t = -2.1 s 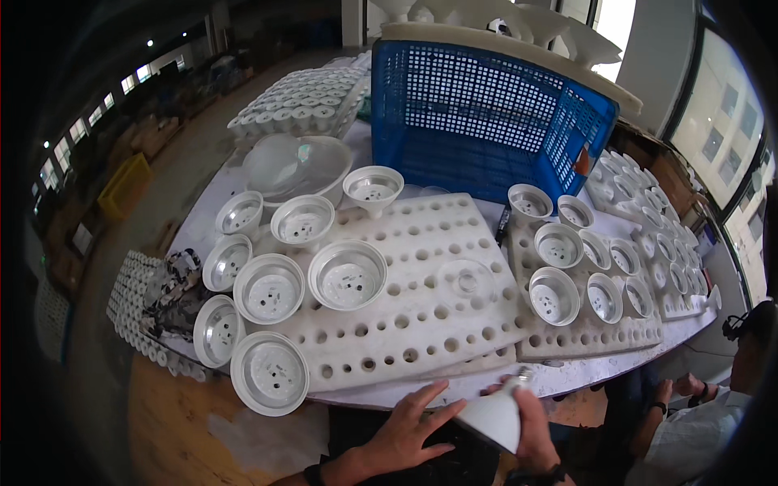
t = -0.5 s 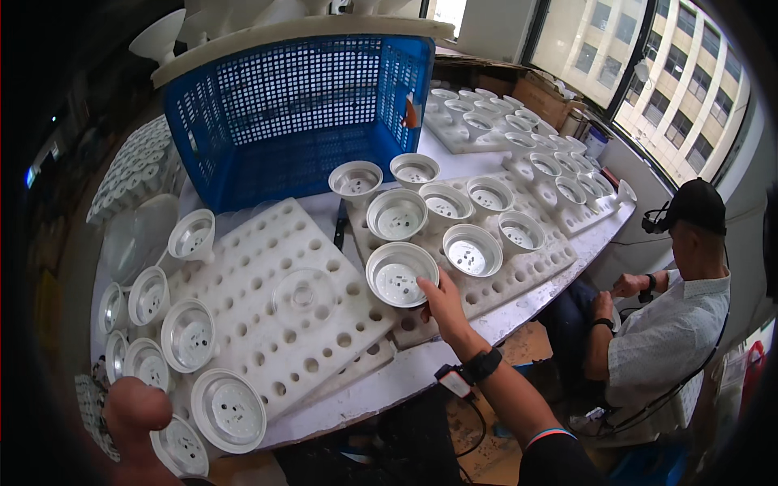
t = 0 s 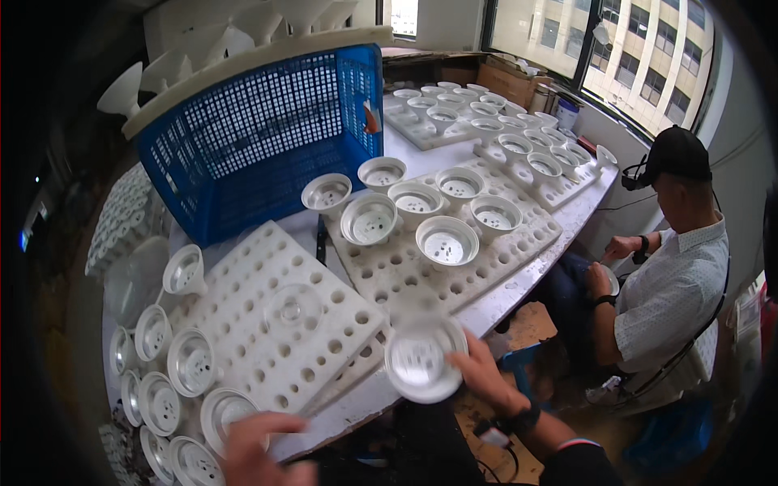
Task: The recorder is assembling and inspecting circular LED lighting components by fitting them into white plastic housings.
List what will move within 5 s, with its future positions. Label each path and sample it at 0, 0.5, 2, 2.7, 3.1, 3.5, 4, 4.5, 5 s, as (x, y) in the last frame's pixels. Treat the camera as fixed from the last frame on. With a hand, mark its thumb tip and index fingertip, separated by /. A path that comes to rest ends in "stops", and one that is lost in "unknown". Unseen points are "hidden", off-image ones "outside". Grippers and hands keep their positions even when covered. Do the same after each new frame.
white conical LED lamp housing: (425, 358) (400, 440) (381, 474) (383, 475) (379, 474) (380, 472) hidden hidden hidden
thin metal scraping blade: hidden hidden (426, 377) (396, 466) (396, 469) (399, 464) (445, 331) hidden hidden
left hand: (310, 468)/(267, 419) (399, 471)/(374, 411) (358, 481)/(378, 452) outside/(376, 468) outside/(378, 466) outside/(385, 465) unknown
right hand: (436, 358)/(426, 330) (417, 426)/(404, 411) (436, 381)/(423, 365) (426, 476)/(403, 458) (427, 479)/(400, 463) (427, 472)/(403, 459) (448, 347)/(458, 309) (433, 297)/(440, 279) (430, 300)/(440, 277)

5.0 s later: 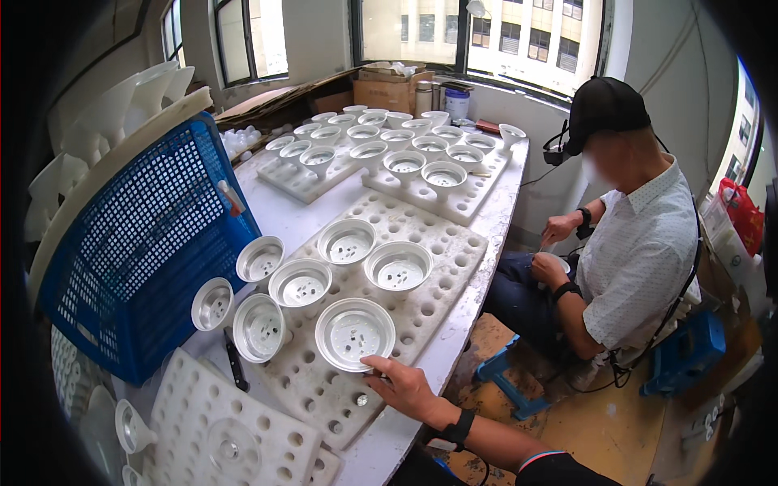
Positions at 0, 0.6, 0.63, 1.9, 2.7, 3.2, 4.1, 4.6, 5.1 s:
right hand: (367, 380)/(365, 357) (377, 379)/(373, 357) (377, 378)/(373, 356) outside outside outside outside outside outside

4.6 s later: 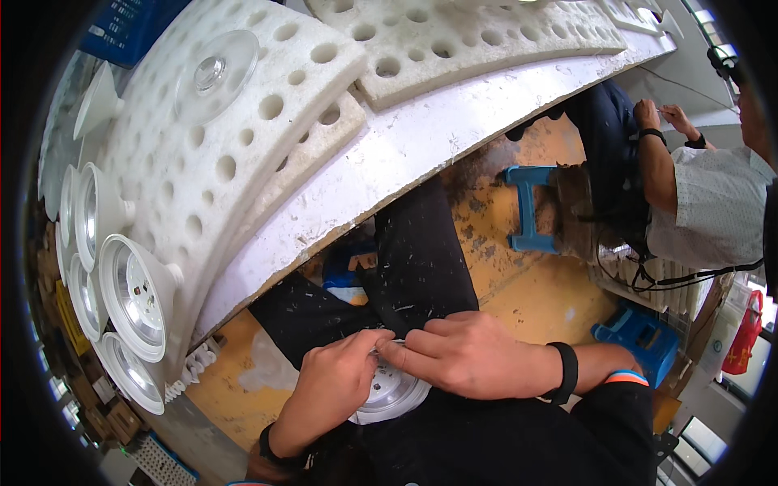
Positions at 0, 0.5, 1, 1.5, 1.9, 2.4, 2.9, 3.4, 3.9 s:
thin metal scraping blade: (407, 337) (403, 334) (407, 319) (414, 316) (407, 332) (391, 337) (414, 334) (394, 332) (402, 341)
left hand: (375, 351)/(385, 332) (374, 354)/(368, 283) (391, 343)/(379, 271) (379, 349)/(392, 327) (370, 350)/(382, 329) (375, 350)/(384, 326) (379, 352)/(389, 327) (389, 353)/(394, 326) (397, 359)/(394, 310)
right hand: (429, 364)/(398, 343) (441, 353)/(405, 331) (409, 340)/(409, 320) (423, 335)/(411, 319) (449, 354)/(417, 327) (444, 355)/(409, 325) (453, 349)/(423, 322) (422, 356)/(410, 345) (417, 345)/(412, 335)

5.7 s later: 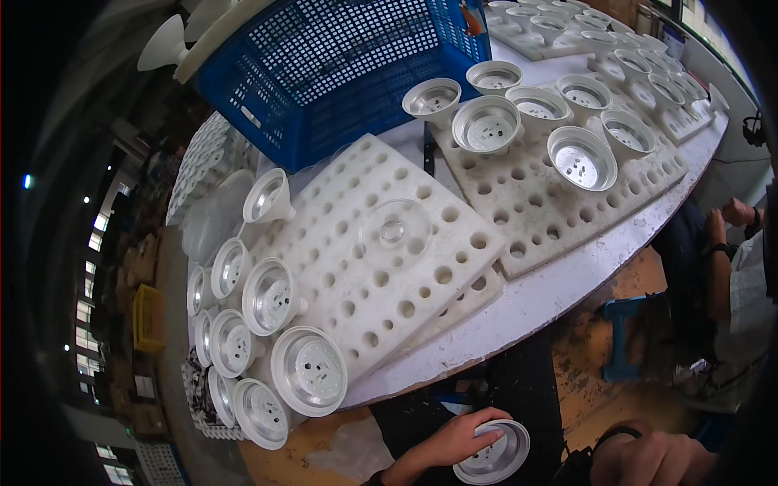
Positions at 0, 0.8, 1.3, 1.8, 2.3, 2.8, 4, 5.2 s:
white conical LED lamp housing: (491, 451) (485, 452) (462, 440) (480, 459) stops
thin metal scraping blade: hidden hidden (578, 309) (498, 430) (493, 434) (498, 433) (505, 427) (497, 430)
left hand: (502, 432)/(508, 417) (487, 429)/(500, 416) (457, 420)/(469, 411) (466, 438)/(481, 424) (475, 441)/(489, 427) (481, 444)/(499, 400) (478, 439)/(491, 424) (485, 446)/(498, 425)

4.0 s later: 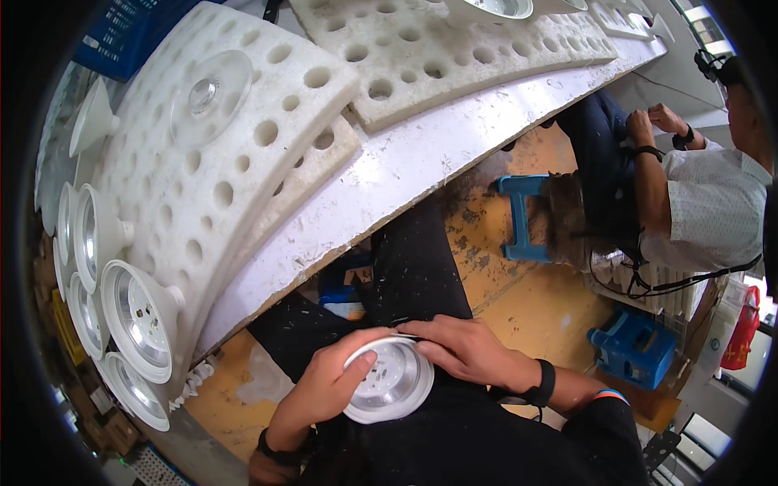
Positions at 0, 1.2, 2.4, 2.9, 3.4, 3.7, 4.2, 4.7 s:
thin metal scraping blade: (405, 334) (394, 343) (403, 340) (385, 347) (413, 347) (409, 342) (401, 333) (395, 342)
left hand: (375, 356)/(386, 331) (387, 363)/(396, 330) (357, 365)/(369, 336) (372, 369)/(386, 336) (375, 370)/(389, 338) (377, 367)/(390, 336) (388, 371)/(395, 335) (365, 364)/(377, 340)
right hand: (417, 347)/(405, 324) (422, 366)/(379, 350) (439, 358)/(411, 334) (433, 366)/(401, 341) (455, 365)/(415, 337) (435, 365)/(413, 346) (407, 348)/(401, 328) (429, 360)/(407, 334)

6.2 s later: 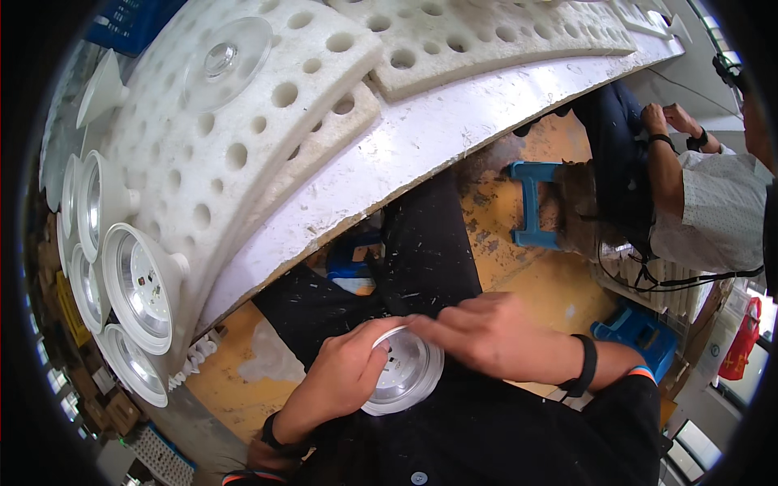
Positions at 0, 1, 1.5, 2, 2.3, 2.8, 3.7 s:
thin metal scraping blade: hidden (410, 322) (407, 309) (410, 316) (416, 315) (425, 314) (392, 321)
left hand: (386, 346)/(400, 320) (396, 348)/(395, 301) (375, 332)/(390, 307) (389, 336)/(401, 308) (388, 335)/(402, 307) (389, 335)/(406, 307) (387, 333)/(399, 314)
right hand: (454, 342)/(415, 316) (414, 335)/(407, 317) (445, 328)/(420, 303) (451, 334)/(424, 312) (443, 335)/(429, 321) (458, 327)/(450, 316) (454, 329)/(403, 312)

